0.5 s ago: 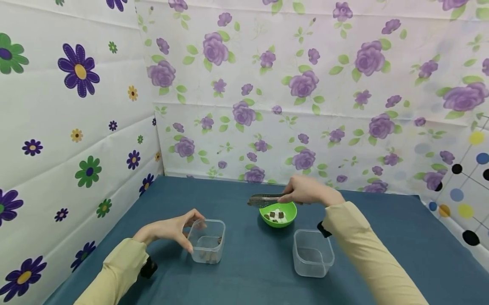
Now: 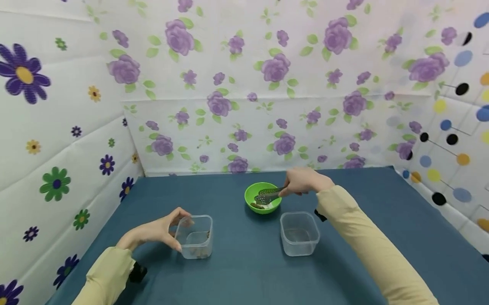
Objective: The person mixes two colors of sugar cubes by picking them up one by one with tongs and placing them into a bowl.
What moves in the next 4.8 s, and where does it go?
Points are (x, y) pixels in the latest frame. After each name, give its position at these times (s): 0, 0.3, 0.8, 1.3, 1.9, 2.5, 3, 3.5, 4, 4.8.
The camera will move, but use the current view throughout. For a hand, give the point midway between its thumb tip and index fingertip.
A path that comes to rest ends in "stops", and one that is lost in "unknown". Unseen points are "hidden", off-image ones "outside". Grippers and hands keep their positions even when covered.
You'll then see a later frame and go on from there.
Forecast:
metal tongs: (268, 196) (271, 192) (248, 196) (204, 218) (195, 234) (195, 236) (195, 232) (209, 213) (243, 194) (268, 196)
brown sugar cube: hidden hidden hidden hidden hidden hidden (187, 240) (198, 220) (232, 200) (258, 203)
right hand: (278, 196) (282, 193) (261, 197) (218, 215) (207, 228) (206, 230) (209, 227) (222, 210) (257, 197) (275, 197)

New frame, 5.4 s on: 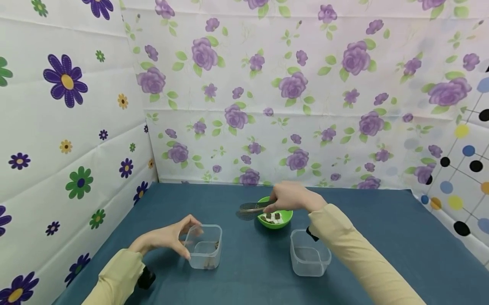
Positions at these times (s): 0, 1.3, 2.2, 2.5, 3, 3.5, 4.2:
metal tongs: (253, 208) (208, 245) (211, 245) (210, 244) (208, 235) (234, 213) (273, 209)
brown sugar cube: hidden hidden hidden hidden (200, 242) (224, 218) (266, 215)
right hand: (266, 213) (217, 235) (216, 236) (217, 236) (223, 228) (250, 212) (284, 210)

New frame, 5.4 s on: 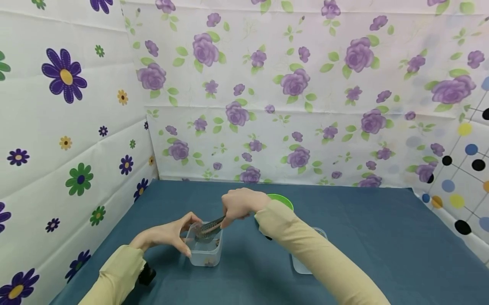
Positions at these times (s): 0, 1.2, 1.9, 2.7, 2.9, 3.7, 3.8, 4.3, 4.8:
metal tongs: (210, 230) (207, 241) (208, 241) (251, 207) (265, 204) (268, 201) (257, 202) (216, 224) (208, 240)
brown sugar cube: (207, 262) hidden (203, 247) (241, 212) (255, 209) (270, 213) (270, 213) hidden hidden
right hand: (226, 224) (217, 234) (218, 236) (267, 206) (280, 205) (278, 204) (268, 204) (233, 219) (219, 232)

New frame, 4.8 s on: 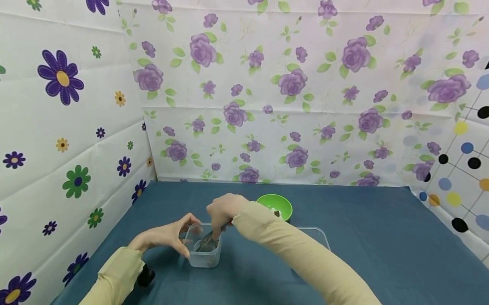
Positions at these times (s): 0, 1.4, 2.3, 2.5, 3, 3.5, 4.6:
metal tongs: (207, 241) (210, 233) (265, 204) (271, 204) (263, 202) (216, 223) (209, 243)
brown sugar cube: hidden (203, 242) (256, 209) (263, 208) (268, 214) hidden hidden
right hand: (218, 232) (227, 226) (279, 205) (283, 205) (276, 202) (231, 218) (214, 232)

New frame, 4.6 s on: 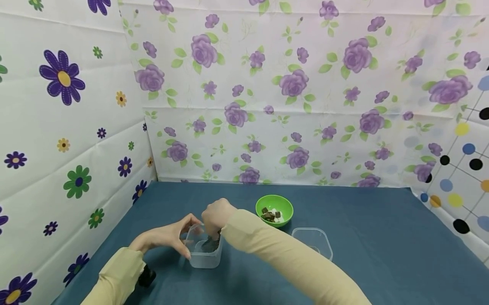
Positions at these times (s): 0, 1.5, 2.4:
metal tongs: (210, 244) (208, 240) (238, 210)
brown sugar cube: hidden (202, 247) (228, 216)
right hand: (215, 233) (219, 230) (254, 210)

